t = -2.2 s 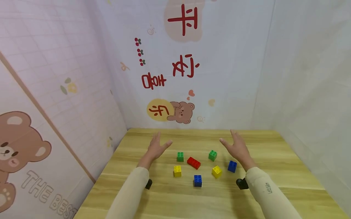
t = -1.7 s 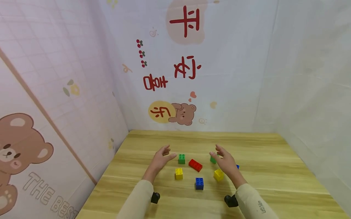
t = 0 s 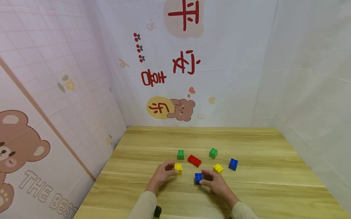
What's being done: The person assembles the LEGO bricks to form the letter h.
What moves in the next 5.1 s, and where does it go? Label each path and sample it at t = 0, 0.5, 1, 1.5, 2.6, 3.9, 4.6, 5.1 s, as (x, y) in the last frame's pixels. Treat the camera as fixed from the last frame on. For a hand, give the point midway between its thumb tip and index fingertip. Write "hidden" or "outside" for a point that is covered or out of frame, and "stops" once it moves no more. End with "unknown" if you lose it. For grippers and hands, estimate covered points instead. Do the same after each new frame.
yellow square brick: (178, 168) (179, 168) (178, 169) (178, 168) (177, 160) (187, 165) stops
blue square brick: (199, 178) (199, 178) (197, 176) (194, 174) (188, 172) (188, 174) stops
left hand: (176, 169) (177, 169) (177, 170) (177, 170) (176, 160) (186, 165) (187, 166) (187, 168)
right hand: (201, 178) (200, 178) (198, 177) (196, 175) (189, 173) stops

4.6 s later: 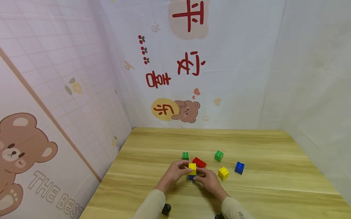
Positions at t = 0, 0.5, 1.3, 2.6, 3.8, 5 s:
left hand: (192, 169) (192, 170) (191, 172) (188, 172) (191, 150) (221, 158)
right hand: (194, 175) (194, 175) (192, 178) (192, 175) (223, 150) (252, 159)

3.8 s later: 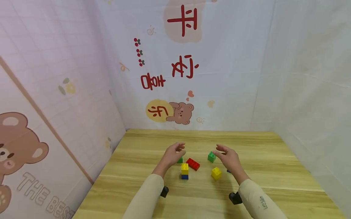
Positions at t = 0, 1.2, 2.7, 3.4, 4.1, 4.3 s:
blue square brick: (229, 171) (229, 171) (231, 167) (231, 166) (230, 165) (228, 163)
left hand: (186, 149) (214, 156) (218, 175) stops
right hand: (216, 149) (243, 157) (236, 167) (235, 167) (233, 165) (231, 163)

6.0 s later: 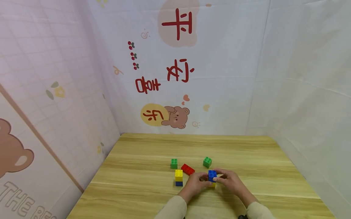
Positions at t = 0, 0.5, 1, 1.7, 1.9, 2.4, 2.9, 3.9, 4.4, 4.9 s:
left hand: (213, 182) (212, 182) (212, 181) (212, 181) (210, 181) (208, 176) (204, 159) (182, 152) (177, 158) (177, 168)
right hand: (213, 177) (214, 176) (214, 176) (214, 176) (214, 176) (215, 177) (214, 171) (208, 158) (202, 155) (194, 157)

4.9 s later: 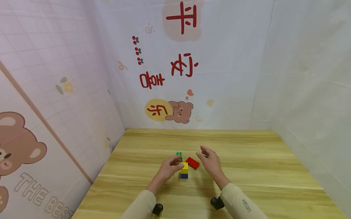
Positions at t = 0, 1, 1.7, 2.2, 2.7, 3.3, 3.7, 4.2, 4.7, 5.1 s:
long red brick: (192, 163) (192, 163) (191, 163) (192, 163) (193, 163) (193, 163) (193, 163) (193, 163) (190, 159) (186, 155)
left hand: (182, 162) (185, 168) stops
right hand: (199, 150) (194, 160) (197, 164) (196, 165) (197, 167) (196, 167) (197, 167) (197, 166) (193, 162) (191, 157)

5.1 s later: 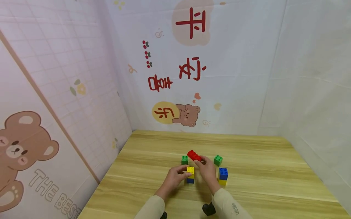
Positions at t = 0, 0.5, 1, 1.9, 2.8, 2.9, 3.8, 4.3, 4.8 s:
yellow square brick: (190, 172) (191, 172) (194, 172) (203, 172) (209, 173) (210, 173) (213, 174) stops
blue square brick: (190, 181) (191, 181) (193, 181) (202, 181) (208, 181) (210, 182) (213, 181) stops
long red brick: (194, 156) (196, 151) (201, 150) (217, 152) (220, 160) (220, 161) (219, 166) stops
left hand: (191, 172) (192, 172) (194, 172) (203, 173) (210, 174) (210, 177) (213, 176) (210, 170) (214, 166)
right hand: (198, 160) (200, 156) (206, 154) (222, 155) (225, 162) (225, 163) (224, 167) stops

